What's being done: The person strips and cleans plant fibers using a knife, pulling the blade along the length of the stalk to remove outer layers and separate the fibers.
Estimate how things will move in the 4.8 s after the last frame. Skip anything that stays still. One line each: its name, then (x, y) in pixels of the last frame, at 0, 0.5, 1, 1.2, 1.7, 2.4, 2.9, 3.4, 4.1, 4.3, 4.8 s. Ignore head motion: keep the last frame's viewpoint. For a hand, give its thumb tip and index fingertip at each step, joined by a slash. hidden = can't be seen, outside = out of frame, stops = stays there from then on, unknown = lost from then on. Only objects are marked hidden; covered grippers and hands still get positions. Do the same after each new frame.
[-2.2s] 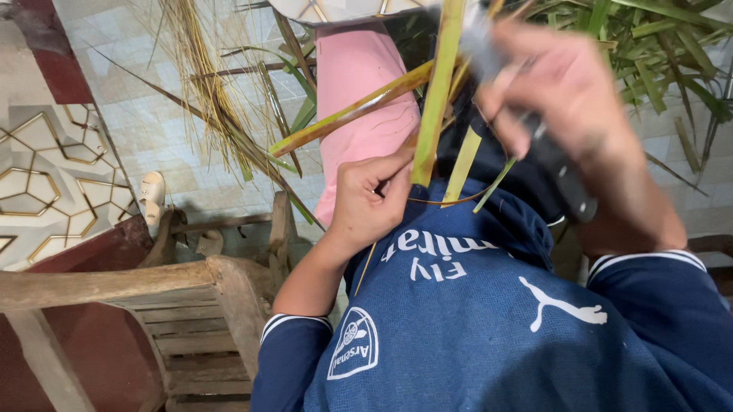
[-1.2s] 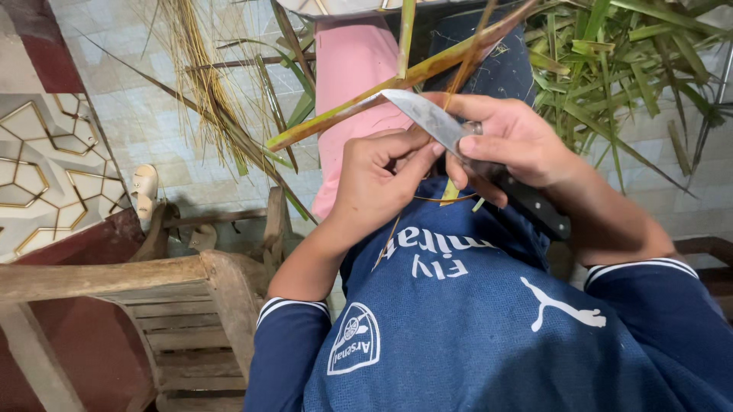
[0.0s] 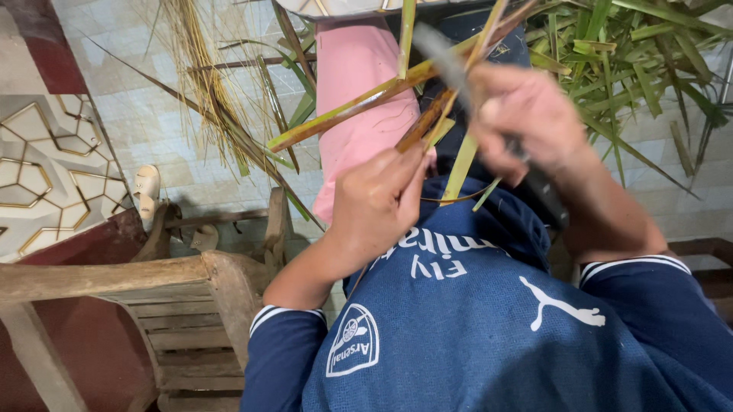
black-handled knife: (493, 124) (516, 103) (520, 103) (502, 116) (527, 96) (475, 170) (502, 140) (525, 110) (572, 68) (569, 62) (451, 110)
thin yellow palm midrib: (444, 114) (449, 117) (449, 116) (446, 120) (437, 119) (441, 114) (447, 115) (458, 110) (479, 86) (505, 34) (314, 65)
left hand: (427, 161)/(431, 150) (439, 163)/(428, 114) (430, 151)/(443, 144) (431, 156)/(443, 147) (426, 149)/(441, 140) (424, 139)/(417, 168) (434, 150)/(430, 163) (422, 167)/(428, 167) (395, 158)/(408, 138) (376, 105)/(382, 76) (340, 71)/(303, 62)
right hand: (479, 115)/(479, 127) (502, 80)/(475, 28) (507, 81)/(475, 29) (490, 103)/(454, 67) (516, 73)/(485, 17) (452, 153)/(416, 112) (487, 123)/(448, 77) (515, 95)/(475, 68) outside outside/(555, 3) (434, 128)/(450, 63)

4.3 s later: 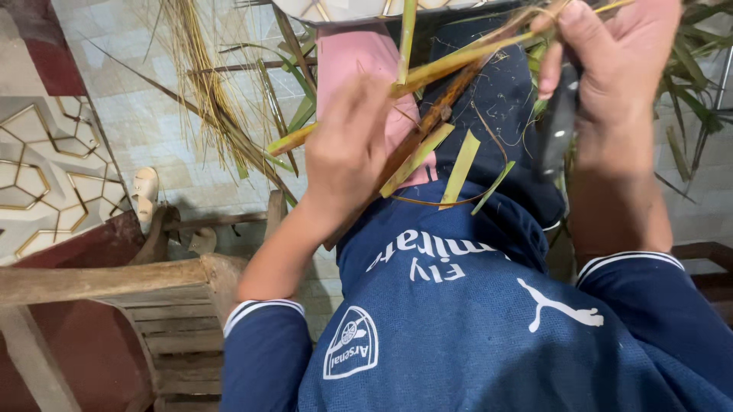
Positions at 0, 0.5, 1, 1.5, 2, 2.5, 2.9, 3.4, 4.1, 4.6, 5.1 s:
black-handled knife: (567, 71) (451, 116) (508, 99) (504, 98) (513, 105) (507, 108) (483, 111) (496, 111) (476, 162) (476, 149) (487, 164)
thin yellow palm midrib: (504, 44) (318, 72) (110, 28) hidden hidden hidden hidden hidden hidden hidden hidden
long green palm leaflet: hidden hidden hidden hidden hidden hidden (432, 13) (461, 79) (446, 56) (459, 58) (476, 68)
left hand: (377, 111)/(384, 83) (343, 78)/(306, 69) (144, 82)/(134, 68) outside unknown
right hand: (557, 0)/(553, 15) (435, 135)/(450, 71) (478, 97)/(497, 44) (481, 95)/(495, 44) (491, 99)/(508, 44) (488, 93)/(497, 45) (475, 92)/(474, 30) (482, 97)/(463, 45) (459, 140)/(434, 91) (458, 126)/(442, 85) (465, 134)/(441, 122)

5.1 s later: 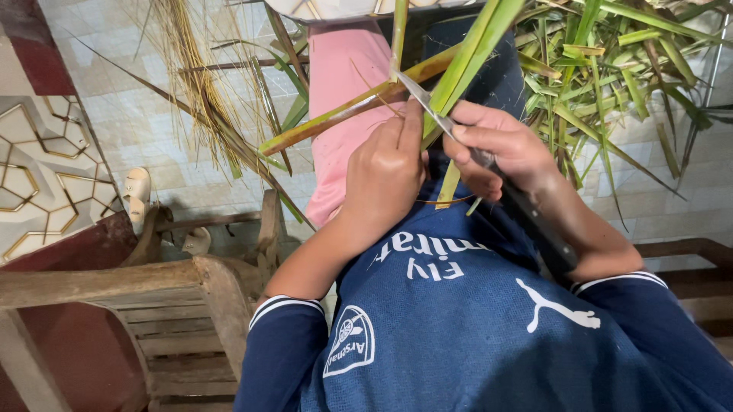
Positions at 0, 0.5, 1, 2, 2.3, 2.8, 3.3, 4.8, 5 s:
black-handled knife: (481, 160) (477, 134) (502, 114) (507, 104) (515, 112) (478, 129) (512, 101) (492, 108) (484, 124)
long green palm leaflet: (470, 63) (490, 62) (471, 67) (473, 80) (488, 77) (464, 87) (468, 92) (443, 93) (440, 84)
left hand: (417, 140)/(415, 102) (412, 150)/(421, 101) (390, 166)/(413, 121) (403, 116)/(435, 135) (417, 148)/(427, 146) (439, 111)/(451, 100) (413, 156)/(424, 145) (437, 134)/(442, 109) (442, 110)/(438, 96)
right hand: (460, 131)/(435, 118) (462, 116)/(446, 111) (486, 87)/(471, 74) (497, 88)/(491, 25) (499, 92)/(479, 45) (470, 110)/(458, 100) (502, 71)/(492, 38) (478, 83)/(470, 30) (470, 102)/(458, 52)

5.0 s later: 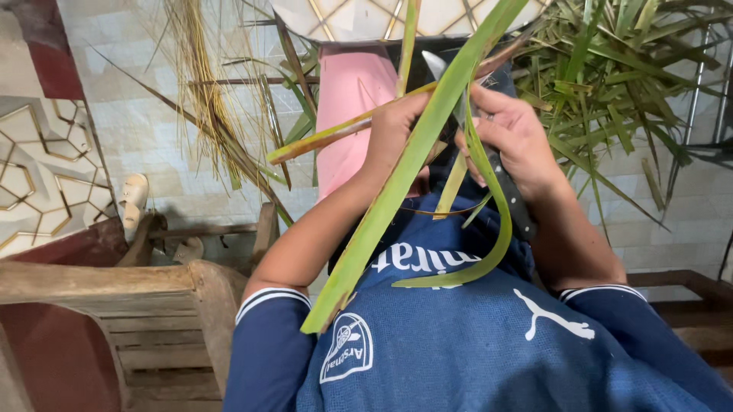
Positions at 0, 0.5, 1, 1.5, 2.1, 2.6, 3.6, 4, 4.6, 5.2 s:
black-handled knife: (481, 143) (492, 124) (527, 113) (498, 122) (506, 116) (500, 120) (506, 137) (518, 133) (541, 121) (561, 118)
long green palm leaflet: (441, 105) (457, 104) (471, 105) (466, 102) (473, 110) (470, 107) (488, 99) (485, 106) (502, 106) (495, 97)
left hand: (442, 130)/(438, 117) (435, 165)/(432, 129) (436, 139)/(444, 131) (455, 114)/(469, 111) (451, 136)/(462, 120) (444, 133)/(454, 131) (455, 140)/(464, 136) (451, 136)/(461, 135) (447, 146)/(458, 135) (420, 140)/(430, 137)
right hand: (468, 122)/(458, 77) (483, 101)/(468, 65) (517, 80)/(501, 44) (492, 97)/(481, 52) (496, 91)/(492, 45) (488, 99)/(484, 53) (497, 115)/(495, 58) (502, 111)/(499, 56) (534, 88)/(541, 33) (555, 76)/(552, 36)

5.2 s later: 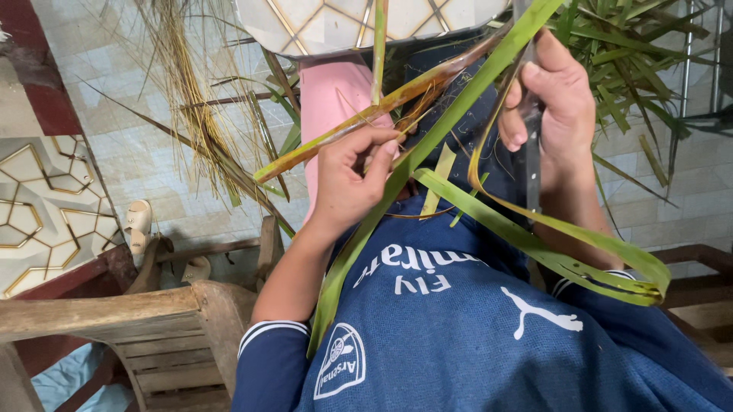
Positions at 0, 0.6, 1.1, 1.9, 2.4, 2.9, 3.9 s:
black-handled knife: (530, 112) (557, 99) (633, 83) (470, 135) (504, 117) (654, 38) (473, 143)
long green palm leaflet: (464, 97) (480, 84) (498, 83) (450, 84) (431, 84) (474, 80) (441, 87)
left hand: (395, 145)/(405, 141) (386, 148)/(395, 155) (356, 140)/(365, 139) (416, 114)/(421, 112) (395, 134)/(397, 134) (377, 173)/(381, 168) (395, 150)/(400, 131)
right hand: (521, 71)/(513, 33) (557, 52)/(556, 12) (674, 2)/(647, 35) (456, 127)/(430, 76) (477, 84)/(453, 39) outside (454, 120)/(434, 107)

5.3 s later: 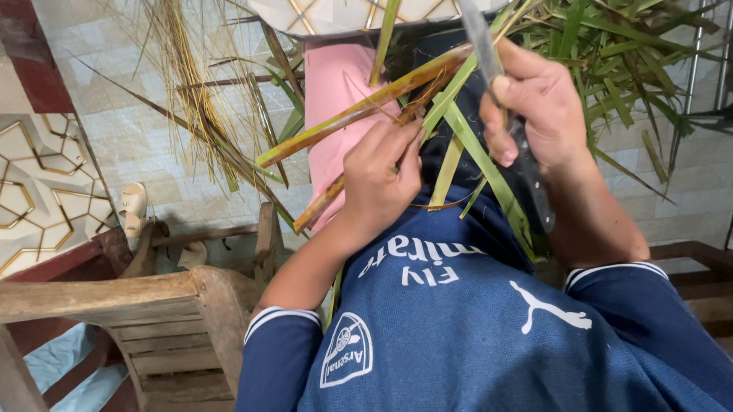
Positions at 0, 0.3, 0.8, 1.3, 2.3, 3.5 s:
black-handled knife: (510, 114) (490, 132) (500, 128) (472, 146) (524, 112) (512, 121)
long green palm leaflet: (467, 76) (469, 79) (471, 85) (455, 105) (466, 100) (460, 103)
left hand: (414, 133)/(422, 126) (404, 145)/(415, 145) (424, 143)/(429, 143) (417, 151)/(426, 154) (409, 159)/(420, 159) (417, 166)/(422, 143)
right hand: (494, 89)/(475, 34) (476, 116)/(448, 66) (486, 108)/(456, 73) (463, 133)/(448, 128) (517, 96)/(494, 37) (504, 104)/(487, 51)

